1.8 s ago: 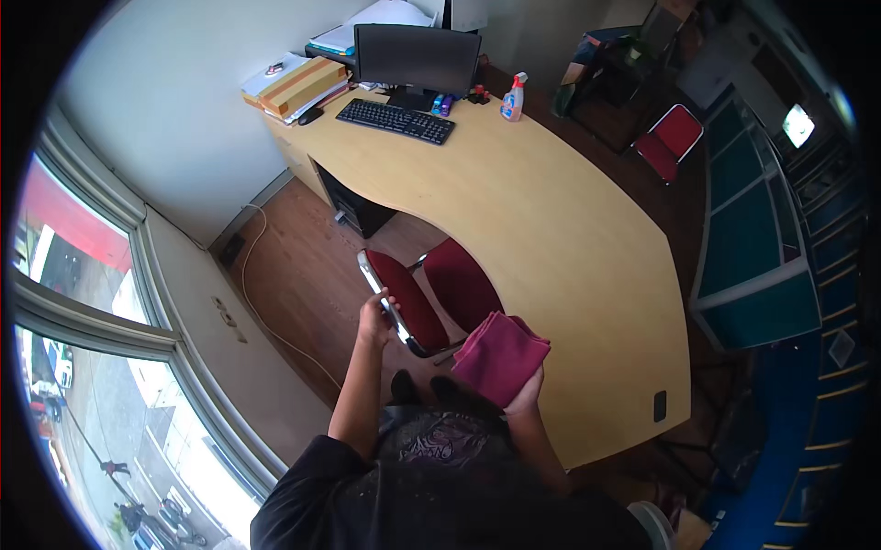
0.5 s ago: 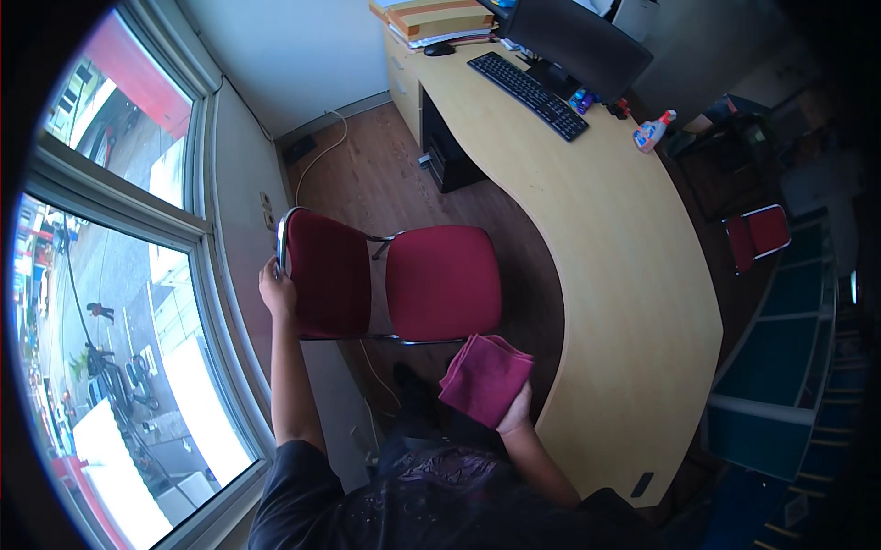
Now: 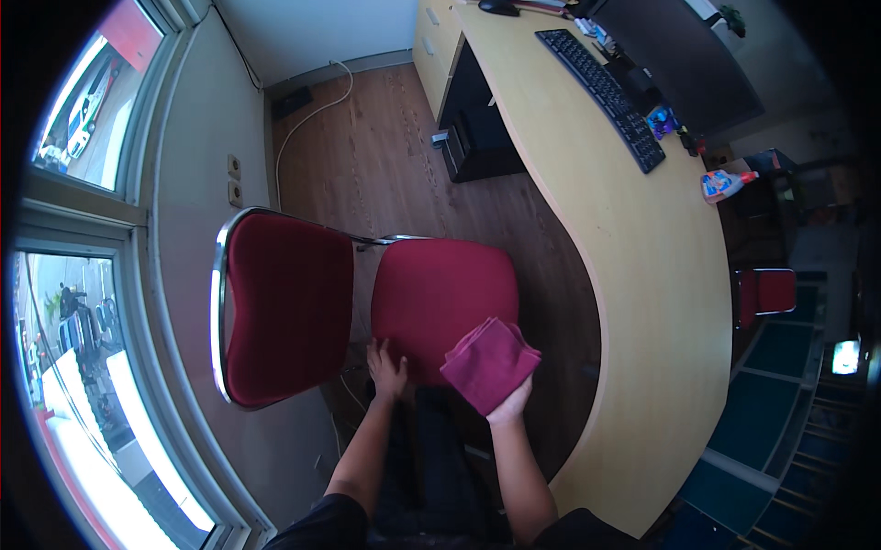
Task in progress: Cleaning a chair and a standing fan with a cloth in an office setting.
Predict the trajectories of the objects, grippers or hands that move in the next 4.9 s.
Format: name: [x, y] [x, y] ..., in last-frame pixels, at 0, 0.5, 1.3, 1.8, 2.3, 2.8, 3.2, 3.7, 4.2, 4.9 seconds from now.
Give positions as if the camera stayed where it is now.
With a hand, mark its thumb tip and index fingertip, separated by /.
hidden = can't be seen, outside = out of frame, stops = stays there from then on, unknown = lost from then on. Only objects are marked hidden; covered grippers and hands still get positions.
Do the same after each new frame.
magenta cleaning cloth: [490, 364] [449, 232] [444, 259] [508, 276] [480, 354] [440, 332] [482, 264] [513, 289] [511, 311] [502, 341]
left hand: [402, 357]/[386, 341] [390, 335]/[372, 335] [391, 335]/[371, 336] [392, 333]/[368, 332] [389, 334]/[364, 333] stops
right hand: [534, 354]/[500, 333] [435, 252]/[444, 221] [424, 277]/[427, 241] [486, 278]/[508, 256] [463, 383]/[460, 346] [429, 359]/[418, 324] [458, 285]/[463, 250] [504, 291]/[519, 288] [506, 305]/[525, 299] [492, 341]/[520, 329]

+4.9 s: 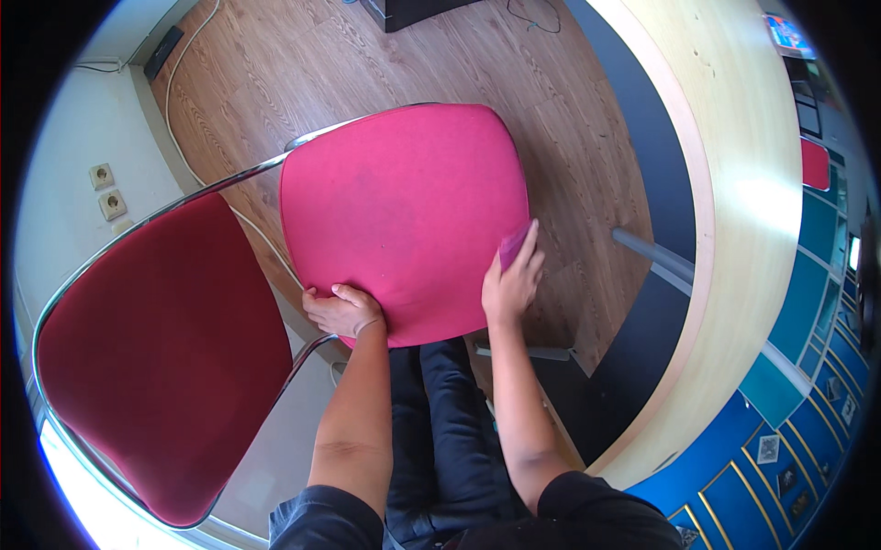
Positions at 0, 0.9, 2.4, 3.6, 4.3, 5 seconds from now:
magenta cleaning cloth: [513, 247] [514, 304] [380, 148] [505, 362] [426, 213] [438, 223]
left hand: [335, 281]/[309, 290] [333, 284]/[305, 293] [346, 284]/[318, 292] [353, 255]/[314, 240] [344, 267]/[306, 250] [342, 268]/[303, 252]
right hand: [498, 251]/[538, 224] [523, 290]/[524, 297] [313, 174]/[321, 126] [521, 340]/[510, 335] [406, 252]/[424, 228] [465, 283]/[463, 271]

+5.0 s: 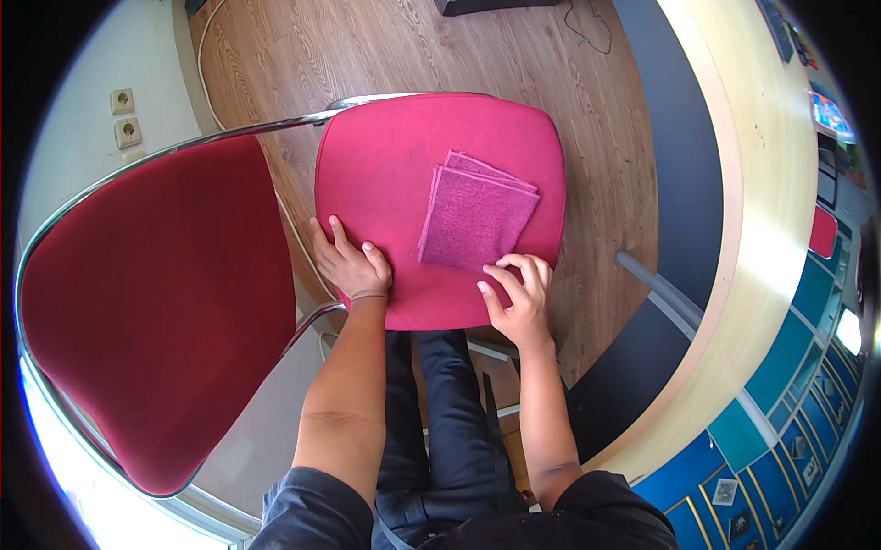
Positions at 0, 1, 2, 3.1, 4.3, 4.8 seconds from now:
magenta cleaning cloth: [476, 214] [468, 209] [478, 202] [465, 176] [414, 186] [544, 122]
right hand: [490, 278]/[492, 266] [460, 162]/[466, 145] [464, 236]/[461, 189] [394, 214]/[432, 148] [386, 225]/[379, 175] [532, 118]/[551, 109]

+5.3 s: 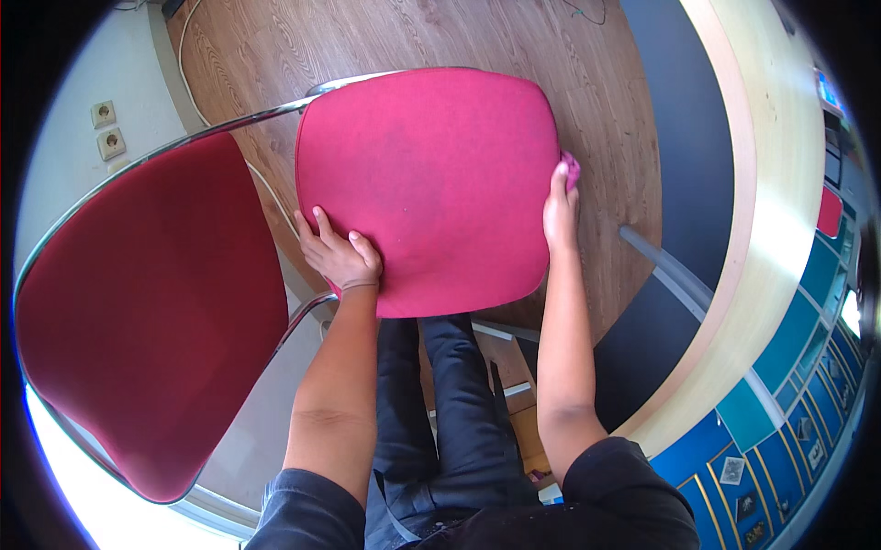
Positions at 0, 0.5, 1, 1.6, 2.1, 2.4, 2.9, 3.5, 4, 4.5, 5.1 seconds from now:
magenta cleaning cloth: [570, 170] [514, 292] [462, 301] [422, 333] [522, 288] [542, 275] [577, 151] [379, 83] [321, 159] [334, 159] [365, 270]
left hand: [353, 230]/[314, 205] [349, 217]/[311, 195] [345, 212]/[308, 192] [333, 213]/[298, 194] [338, 216]/[303, 197] [345, 220]/[309, 199] [351, 226]/[314, 204] [362, 225]/[324, 203] [358, 235]/[334, 227] [364, 325]/[349, 316] [338, 330]/[325, 323]
right hand: [560, 163]/[549, 170] [547, 279]/[524, 255] [446, 307]/[471, 289] [462, 351]/[451, 325] [514, 300]/[505, 273] [538, 282]/[543, 259] [574, 139]/[562, 144] [320, 105]/[332, 87] [301, 212]/[309, 195] [318, 214]/[332, 198] [370, 304]/[356, 283]

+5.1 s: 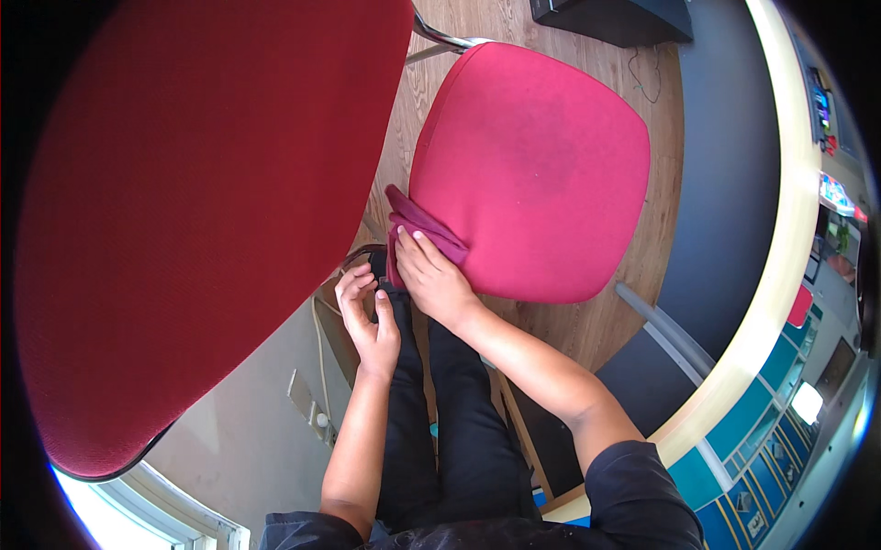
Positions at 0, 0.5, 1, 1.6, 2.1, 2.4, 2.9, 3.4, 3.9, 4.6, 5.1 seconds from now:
magenta cleaning cloth: [423, 236] [606, 205] [508, 264] [581, 294] [593, 308] [581, 186] hidden [281, 371] [536, 18] [136, 370] hidden
left hand: [381, 290]/[369, 277] [404, 286]/[400, 273] [414, 210]/[396, 186] [424, 209]/[395, 187] [475, 229]/[464, 184] [329, 318]/[312, 300] [116, 505]/[80, 324] [156, 387]/[169, 319] [167, 471]/[169, 317] [130, 429]/[111, 335] [103, 492]/[70, 393]
right hand: [414, 276]/[406, 248] [566, 211]/[591, 190] [482, 294]/[490, 263] [571, 309]/[576, 302] [633, 341]/[613, 299] [622, 275]/[595, 204] unknown

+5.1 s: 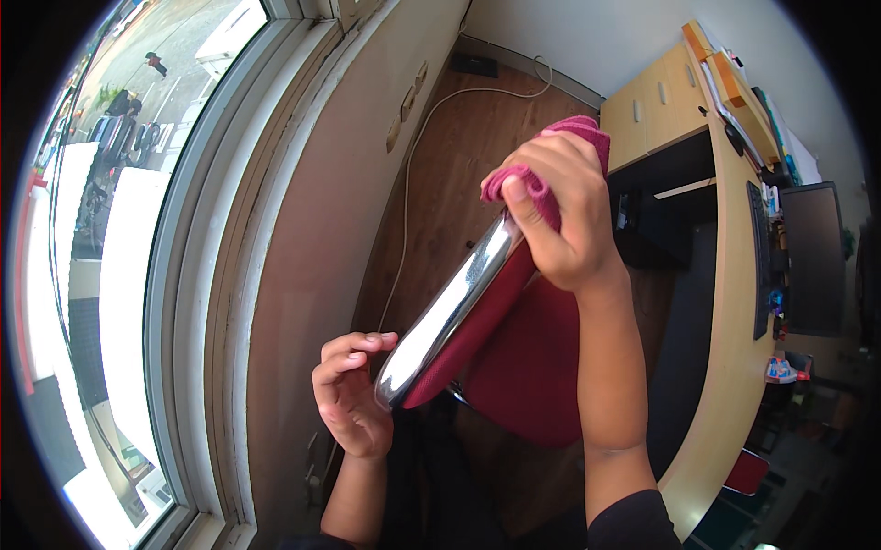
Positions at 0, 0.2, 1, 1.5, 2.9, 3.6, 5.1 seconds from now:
magenta cleaning cloth: [551, 165] [569, 143] [494, 321] [486, 313] [451, 380] [428, 373] [495, 254]
left hand: [314, 413]/[357, 355] [378, 407]/[376, 333] [413, 380]/[384, 315] [401, 390]/[374, 313] [363, 394]/[342, 317] [328, 385]/[304, 309] [348, 389]/[333, 318]
right hand: [501, 180]/[513, 172] [589, 125]/[547, 137] [496, 315]/[485, 302] [454, 385]/[468, 289] [458, 397]/[462, 351] [382, 420]/[388, 397] [429, 327]/[461, 244]

